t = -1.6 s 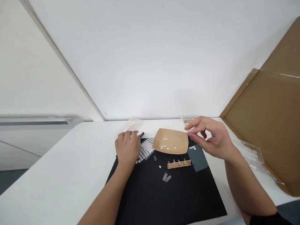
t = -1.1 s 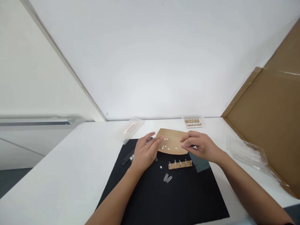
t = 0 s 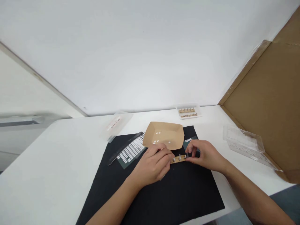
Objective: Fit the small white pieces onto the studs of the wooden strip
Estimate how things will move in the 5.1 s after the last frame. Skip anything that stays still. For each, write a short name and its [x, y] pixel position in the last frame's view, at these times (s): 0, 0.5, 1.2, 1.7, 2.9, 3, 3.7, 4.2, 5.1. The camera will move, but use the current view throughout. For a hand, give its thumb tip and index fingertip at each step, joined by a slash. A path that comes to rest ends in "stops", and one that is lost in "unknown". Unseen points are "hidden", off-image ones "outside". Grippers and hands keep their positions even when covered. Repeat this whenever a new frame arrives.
clear nail tip: [185, 156] [185, 156] [185, 156] [185, 156] [185, 155] [185, 155] [186, 155] [186, 151] [187, 149]
left hand: [169, 160]/[175, 158] [170, 160]/[176, 158] [170, 161]/[177, 159] [170, 160]/[176, 159] [173, 160]/[176, 158] [173, 161]/[176, 157] [173, 162]/[175, 155] [172, 158]/[170, 153] [170, 156]/[169, 152]
right hand: [187, 160]/[190, 154] [187, 160]/[188, 154] [187, 159]/[188, 154] [187, 161]/[187, 154] [185, 156]/[187, 157] [185, 156]/[187, 157] [188, 150]/[189, 150] [186, 159]/[185, 151] [185, 153]/[186, 147]

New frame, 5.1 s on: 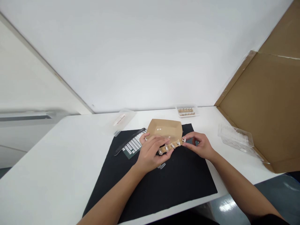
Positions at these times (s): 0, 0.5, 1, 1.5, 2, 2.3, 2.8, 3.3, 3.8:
clear nail tip: [184, 141] [185, 142] [185, 142] [186, 143] [186, 143] [186, 144] [186, 143] [187, 146] [187, 146]
left hand: [170, 146]/[169, 142] [172, 148]/[169, 146] [172, 148]/[168, 146] [172, 148]/[168, 147] [173, 149]/[169, 147] [172, 149]/[168, 148] [172, 150]/[167, 147] [172, 153]/[165, 150] [172, 155]/[165, 148]
right hand: [183, 145]/[184, 140] [185, 143]/[184, 142] [185, 143]/[183, 140] [186, 144]/[184, 142] [185, 144]/[184, 142] [185, 145]/[184, 142] [185, 147]/[182, 135] [182, 154]/[180, 144] [179, 155]/[178, 147]

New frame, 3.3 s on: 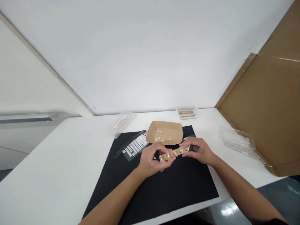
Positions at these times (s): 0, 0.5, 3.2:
left hand: [173, 156]/[166, 152] [173, 157]/[165, 150] [165, 153]/[166, 157]

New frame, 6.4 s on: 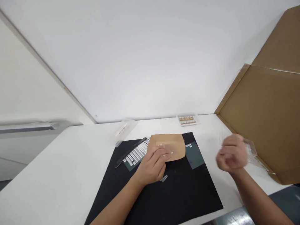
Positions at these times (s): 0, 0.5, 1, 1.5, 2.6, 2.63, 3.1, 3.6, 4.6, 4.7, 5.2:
left hand: [162, 159]/[171, 157] [164, 160]/[169, 159] [164, 161]/[170, 161] [153, 156]/[160, 157] [154, 146]/[150, 130] [154, 146]/[150, 131] [146, 143]/[146, 133] [144, 145]/[142, 142] [142, 143]/[139, 143] [142, 142]/[139, 144] [134, 142]/[138, 132]
right hand: [219, 148]/[222, 151] [193, 143]/[190, 141] [195, 135]/[193, 134] [194, 136]/[193, 135] [196, 131]/[192, 129] [197, 131]/[192, 129] [196, 132]/[191, 128] [196, 132]/[192, 128] [193, 134]/[191, 132] [192, 135]/[190, 133] [191, 134]/[194, 136]

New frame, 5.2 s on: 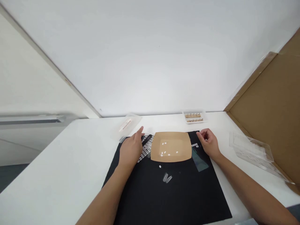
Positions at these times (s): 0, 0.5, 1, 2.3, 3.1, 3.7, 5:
left hand: [138, 138]/[142, 128] [143, 142]/[149, 125] [145, 141]/[151, 137] [148, 144]/[154, 141] stops
right hand: [198, 133]/[201, 135] [201, 134]/[200, 131] [202, 133]/[197, 134] [191, 118]/[190, 113] [188, 117]/[187, 115] [192, 116]/[190, 113] [197, 111]/[195, 109]

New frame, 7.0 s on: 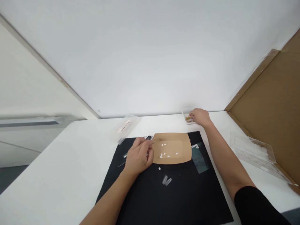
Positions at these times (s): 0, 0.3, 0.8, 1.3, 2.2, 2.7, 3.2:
brown paper tray: [172, 148] [172, 148] [171, 148] [165, 139] [166, 141] stops
wooden strip with metal studs: [190, 117] [194, 107] [207, 101] [218, 109] [234, 117] [237, 129] [221, 152]
left hand: [149, 147]/[154, 143] [152, 149]/[158, 146] [169, 169]/[166, 158] [164, 155]/[163, 157] [164, 154]/[165, 156] [166, 161]/[164, 158] [167, 161]/[165, 165]
right hand: [192, 116]/[190, 117] [195, 105]/[193, 106] [214, 100]/[208, 100] [225, 109]/[219, 111] [242, 115]/[237, 118] [251, 125]/[241, 130] [234, 150]/[224, 153]

